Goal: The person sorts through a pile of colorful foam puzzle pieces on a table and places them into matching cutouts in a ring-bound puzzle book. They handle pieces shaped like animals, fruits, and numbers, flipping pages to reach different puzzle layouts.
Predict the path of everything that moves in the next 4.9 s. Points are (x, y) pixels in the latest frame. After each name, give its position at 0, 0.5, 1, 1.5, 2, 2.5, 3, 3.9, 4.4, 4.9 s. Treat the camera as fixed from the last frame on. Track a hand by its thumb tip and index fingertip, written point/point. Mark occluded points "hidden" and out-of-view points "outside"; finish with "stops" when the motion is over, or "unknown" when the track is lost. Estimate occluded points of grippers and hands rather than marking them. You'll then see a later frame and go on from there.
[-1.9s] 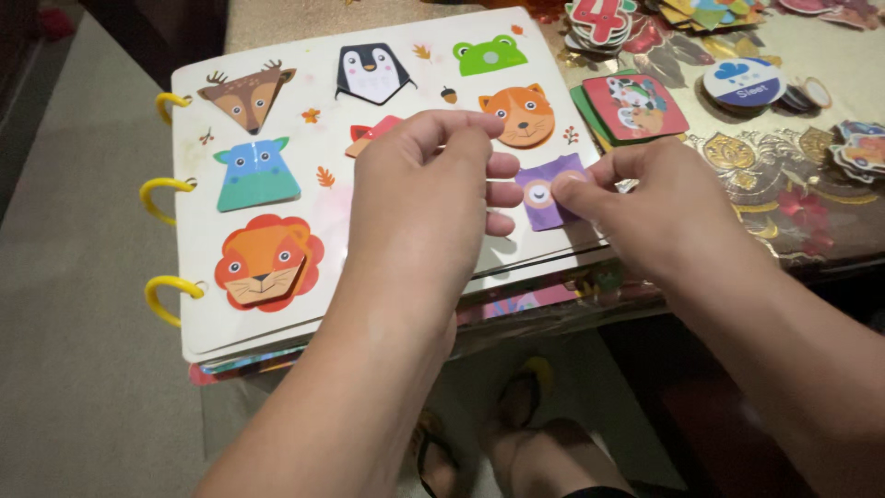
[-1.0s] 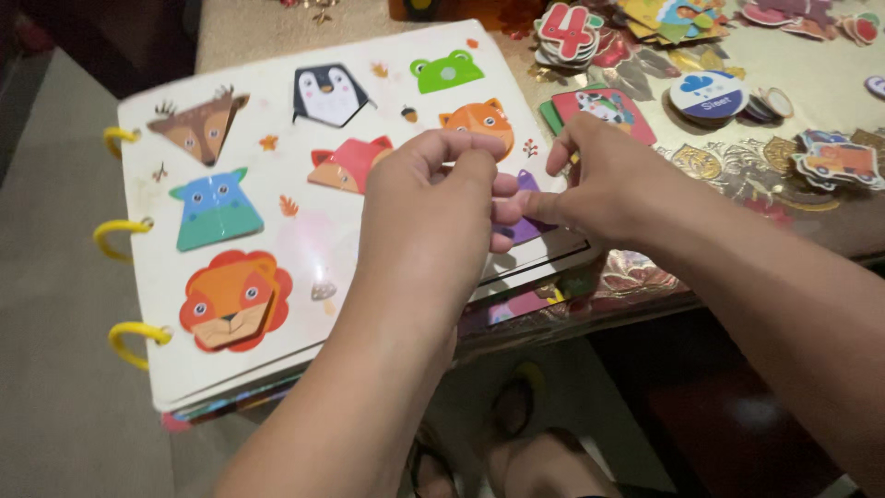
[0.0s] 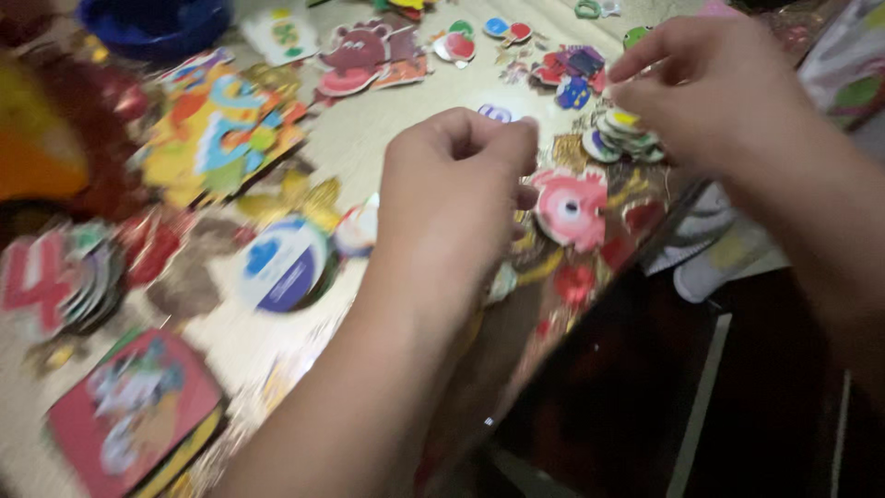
green frog piece: (637, 39) (666, 65) outside outside outside outside outside outside outside hidden
left hand: (531, 115)/(530, 154) (558, 57)/(562, 81) (422, 48)/(435, 74) outside outside outside outside outside unknown
right hand: (616, 101)/(617, 83) (651, 81)/(667, 41) outside outside outside outside outside outside/(36, 429) unknown

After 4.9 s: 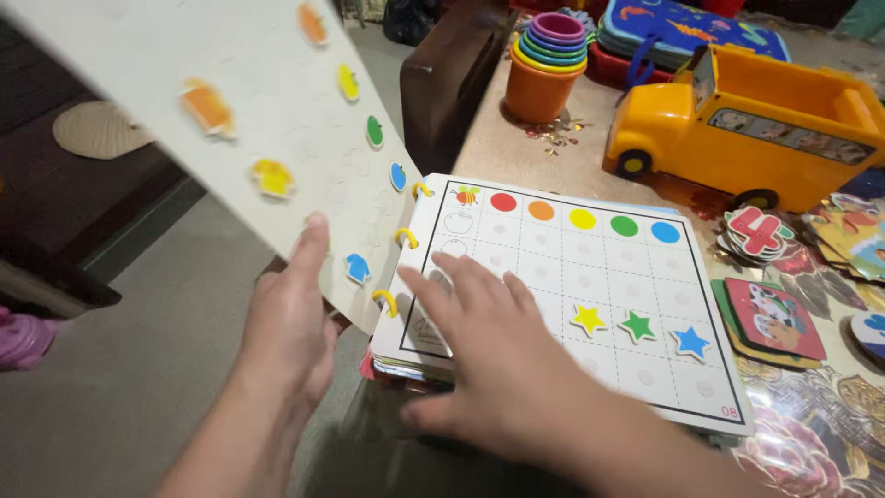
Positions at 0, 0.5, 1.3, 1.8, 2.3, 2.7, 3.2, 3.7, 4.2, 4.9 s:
ring-bound puzzle book: (512, 284) (465, 261) (509, 143) (625, 269) (594, 210) (580, 269) (569, 261) stops
left hand: (311, 216)/(348, 217) (230, 226)/(280, 201) (683, 57)/(691, 82) (639, 286)/(657, 285) (661, 270)/(671, 269) (573, 303)/(594, 330) (517, 330)/(554, 365) outside outside outside
right hand: (417, 406)/(415, 269) (438, 385)/(429, 256) outside (766, 316)/(728, 284) (741, 288)/(717, 257) (695, 378)/(659, 349) (731, 350)/(715, 370) outside outside outside

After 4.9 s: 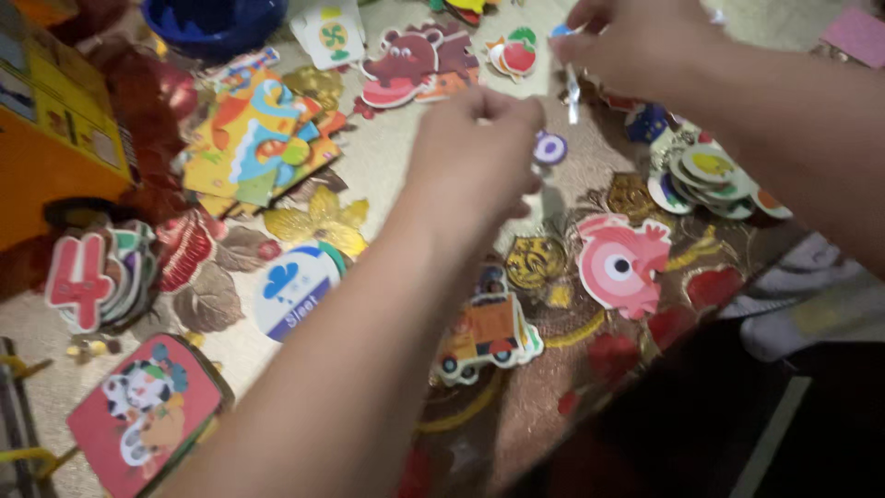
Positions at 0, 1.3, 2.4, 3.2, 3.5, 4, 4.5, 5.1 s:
blue paddle piece: (561, 35) (581, 31) (100, 89) outside outside outside outside (47, 382)
bunch of small colorful pieces: (513, 53) (499, 179) (253, 283) outside outside outside outside outside
orange star piece: hidden (477, 141) outside outside outside outside outside outside
left hand: (539, 97)/(534, 125) (470, 114)/(517, 104) outside outside outside outside outside outside
right hand: (552, 53)/(578, 32) (586, 30)/outside outside outside outside outside outside outside

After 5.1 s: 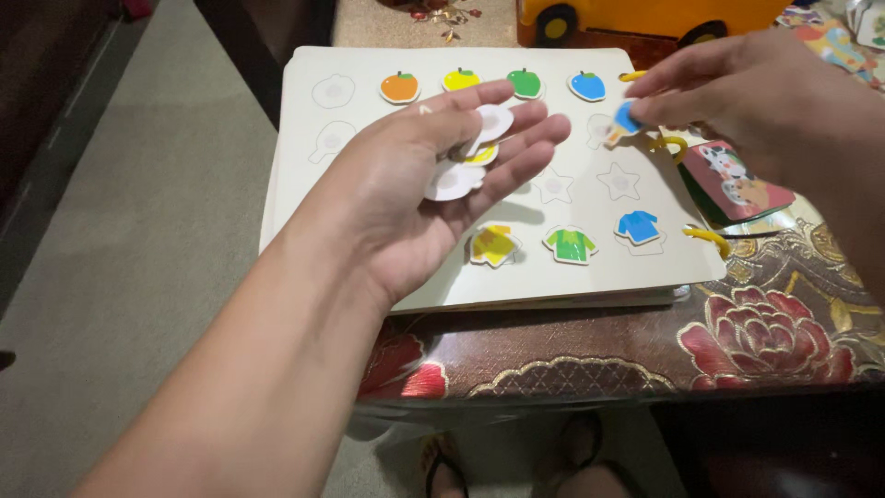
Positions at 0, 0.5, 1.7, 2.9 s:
blue paddle piece: (625, 120) (609, 134) hidden hidden
red paddle piece: (489, 123) (499, 133) (548, 129) (542, 117)
bunch of small colorful pieces: (462, 163) (471, 173) (462, 202) (249, 251)
orange star piece: (427, 111) (435, 128) (452, 175) (559, 90)
left hand: (477, 112)/(513, 86) (486, 127)/(508, 112) (463, 147)/(514, 148) (231, 194)/(296, 179)
right hand: (646, 111)/(644, 101) (619, 132)/(627, 121) (548, 128)/(544, 121) (546, 83)/(542, 104)

